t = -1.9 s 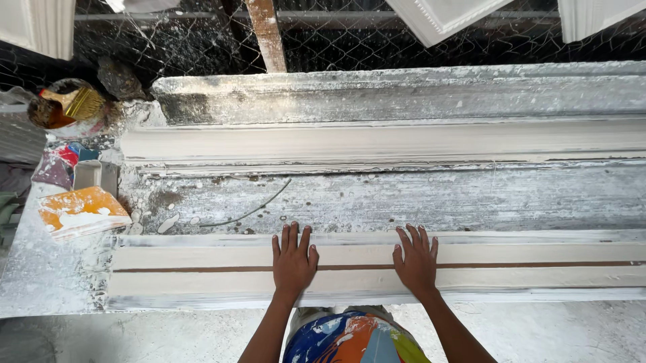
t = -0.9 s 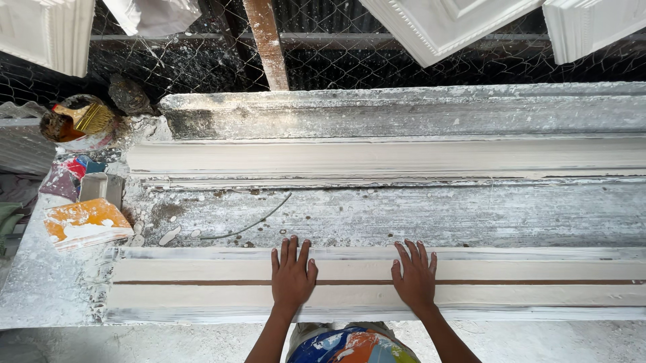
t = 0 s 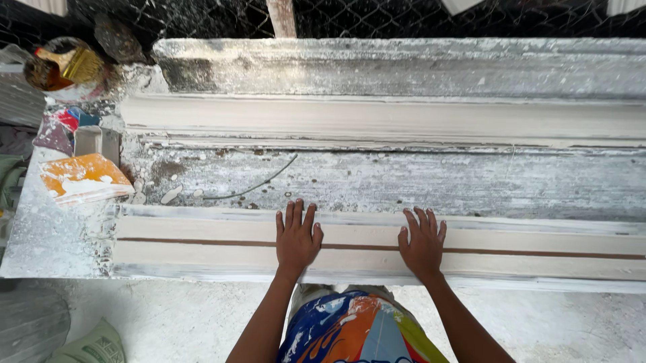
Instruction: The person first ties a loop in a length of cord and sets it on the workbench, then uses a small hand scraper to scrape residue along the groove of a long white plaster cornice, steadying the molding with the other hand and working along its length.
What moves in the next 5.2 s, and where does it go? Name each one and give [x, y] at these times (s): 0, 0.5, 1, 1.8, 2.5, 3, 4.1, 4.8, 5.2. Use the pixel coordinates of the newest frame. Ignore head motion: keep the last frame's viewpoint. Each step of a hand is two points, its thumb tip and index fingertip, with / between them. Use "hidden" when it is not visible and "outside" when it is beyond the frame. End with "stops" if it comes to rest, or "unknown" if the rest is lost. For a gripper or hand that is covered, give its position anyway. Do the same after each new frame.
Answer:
grey-green cord: [257, 186] [257, 186] [315, 200] [438, 257] [410, 249] [387, 256] [367, 247] [366, 249] [369, 243]
left hand: [317, 225]/[311, 204] [300, 199]/[295, 183] [323, 196]/[322, 197] [439, 253]/[438, 254] [414, 248]/[408, 242] [382, 244]/[383, 239] [364, 236]/[362, 233] [362, 236]/[359, 232] [367, 238]/[362, 235]
right hand: [404, 229]/[406, 211] [404, 230]/[407, 212] [401, 245]/[403, 226] [440, 248]/[432, 251] [411, 251]/[410, 250] [388, 253]/[392, 256] [374, 239]/[371, 242] stops

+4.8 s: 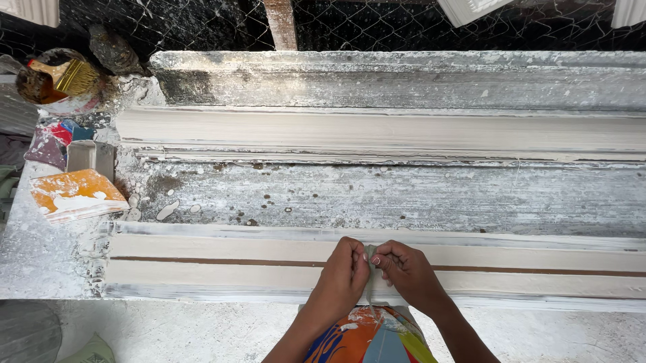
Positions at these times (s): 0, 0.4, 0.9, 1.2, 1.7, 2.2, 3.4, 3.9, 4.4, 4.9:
grey-green cord: [370, 270] [374, 264] [377, 264] [375, 262] [375, 260] [371, 267] [373, 257] [369, 263] [539, 240] [403, 264]
thin grey-green cord strand: hidden hidden hidden hidden hidden hidden hidden hidden [314, 248] [304, 227]
left hand: [367, 258]/[363, 253] [372, 260]/[366, 256] [371, 258]/[371, 245] [372, 256]/[367, 250] [370, 256]/[367, 249] [366, 252]/[363, 248] [368, 255]/[366, 250] [356, 247]/[354, 242] [280, 210]/[279, 207] [412, 249]/[408, 230]
right hand: [376, 260]/[375, 263] [379, 257]/[373, 261] [381, 258]/[377, 261] [382, 255]/[377, 260] [378, 255]/[373, 257] [374, 251]/[370, 256] [376, 255]/[373, 251] [378, 261]/[378, 259] [608, 232]/[597, 223] [412, 235]/[407, 231]

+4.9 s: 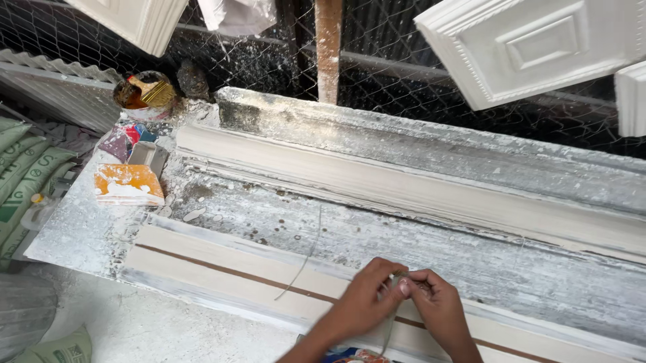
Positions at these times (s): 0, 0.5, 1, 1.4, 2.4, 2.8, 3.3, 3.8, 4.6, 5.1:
grey-green cord: [393, 308] [434, 321] [453, 326] [444, 325] [438, 323] [444, 321] [440, 318] [435, 279] [416, 288] [412, 260]
thin grey-green cord strand: hidden hidden hidden hidden hidden hidden hidden [442, 288] [386, 234] [386, 234]
left hand: [402, 290]/[402, 273] [433, 292]/[433, 293] [450, 300]/[444, 295] [443, 295]/[438, 291] [441, 281]/[441, 271] [452, 289]/[447, 285] [441, 289]/[435, 286] [402, 260]/[402, 263] [409, 306]/[410, 285] [393, 272]/[400, 280]
right hand: [407, 283]/[403, 279] [440, 296]/[434, 296] [448, 302]/[443, 299] [446, 298]/[444, 295] [459, 290]/[453, 286] [450, 291]/[444, 287] [439, 292]/[440, 288] [458, 277]/[454, 275] [449, 255]/[444, 255] [425, 261]/[406, 262]

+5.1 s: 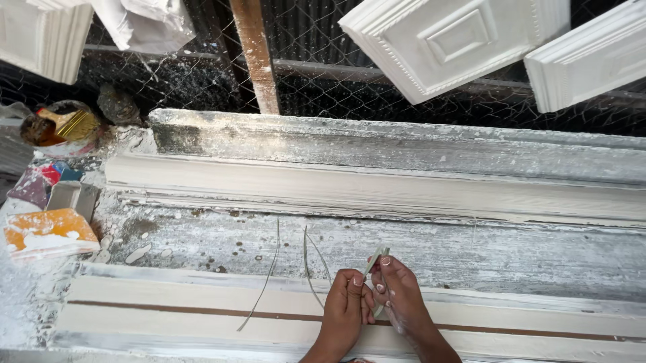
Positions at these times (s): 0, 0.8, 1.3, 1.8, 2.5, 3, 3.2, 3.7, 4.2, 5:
grey-green cord: [374, 261] [370, 267] [383, 255] [393, 255] [377, 274] [365, 285] [375, 283] [386, 292] [390, 295] [377, 273]
left hand: [357, 278]/[366, 284] [357, 281]/[365, 257] [347, 271]/[350, 267] [366, 283]/[369, 279] [378, 318]/[379, 318] [374, 317]/[373, 317] [371, 310]/[373, 305] [377, 283]/[380, 287] [385, 288]/[384, 287] [373, 274]/[374, 277]
right hand: [386, 260]/[369, 265] [372, 272]/[365, 273] [400, 263]/[389, 249] [378, 269]/[365, 268] [378, 310]/[373, 314] [382, 311]/[372, 310] [383, 299]/[373, 295] [386, 284]/[388, 281] [394, 296]/[404, 294] [381, 280]/[377, 270]

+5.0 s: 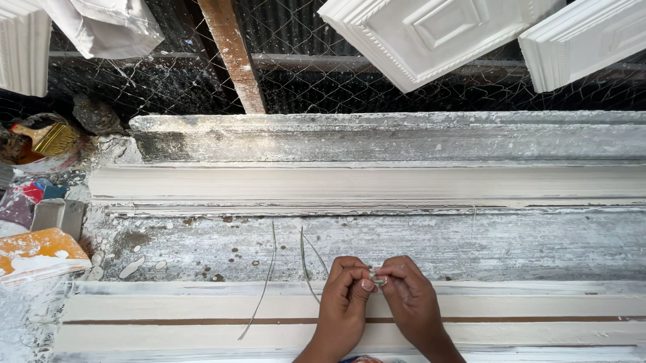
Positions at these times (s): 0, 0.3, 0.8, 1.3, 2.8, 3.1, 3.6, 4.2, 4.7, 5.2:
grey-green cord: [376, 276] [377, 264] [380, 276] hidden [370, 275] [363, 277] [346, 283] [375, 279] [365, 260] [388, 263]
left hand: [371, 278]/[373, 280] [369, 278]/[371, 280] [378, 288]/[377, 283] [381, 289]/[378, 275] [371, 287]/[384, 284] [347, 283]/[359, 283] [348, 276]/[356, 269] [386, 318]/[382, 320] [355, 276]/[367, 279] [380, 299]/[373, 301]
right hand: [381, 282]/[376, 273] [376, 284]/[375, 278] [386, 276]/[385, 276] [411, 266]/[409, 263] [397, 294]/[403, 290] [398, 285]/[405, 286] [375, 323]/[381, 319] [410, 285]/[411, 285] [408, 276]/[410, 278] [405, 280]/[407, 282]

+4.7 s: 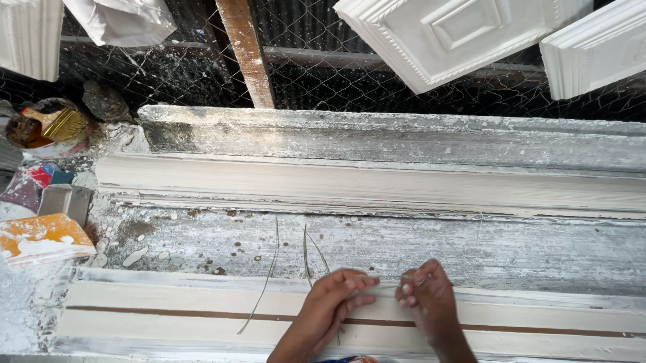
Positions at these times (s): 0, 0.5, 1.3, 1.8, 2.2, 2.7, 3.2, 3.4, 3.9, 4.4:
grey-green cord: [384, 289] [406, 290] [397, 304] [365, 302] [384, 308] [392, 304] [392, 304] [392, 304] hidden hidden
thin grey-green cord strand: [306, 262] [306, 262] [306, 262] [306, 262] [306, 262] [308, 277] [291, 282] [304, 284] [352, 292] [350, 289]
thin grey-green cord strand: [324, 261] [324, 261] [324, 261] [324, 261] [324, 261] [324, 261] [345, 298] [348, 307] [388, 321] [384, 317]
left hand: [358, 279]/[370, 282] [382, 303]/[375, 305] [365, 304]/[376, 309] [348, 274]/[343, 273] [360, 308]/[354, 302] [314, 269]/[312, 266] [288, 282]/[289, 282] [293, 296]/[299, 294] [352, 336]/[364, 337] [356, 283]/[370, 281]
right hand: [411, 281]/[413, 283] [408, 285]/[410, 287] [404, 288]/[402, 290] [370, 316]/[375, 314] [397, 295]/[393, 293] [390, 288]/[394, 270] [361, 298]/[353, 290] [346, 302]/[335, 304] [371, 262]/[365, 269] [395, 260]/[368, 266]

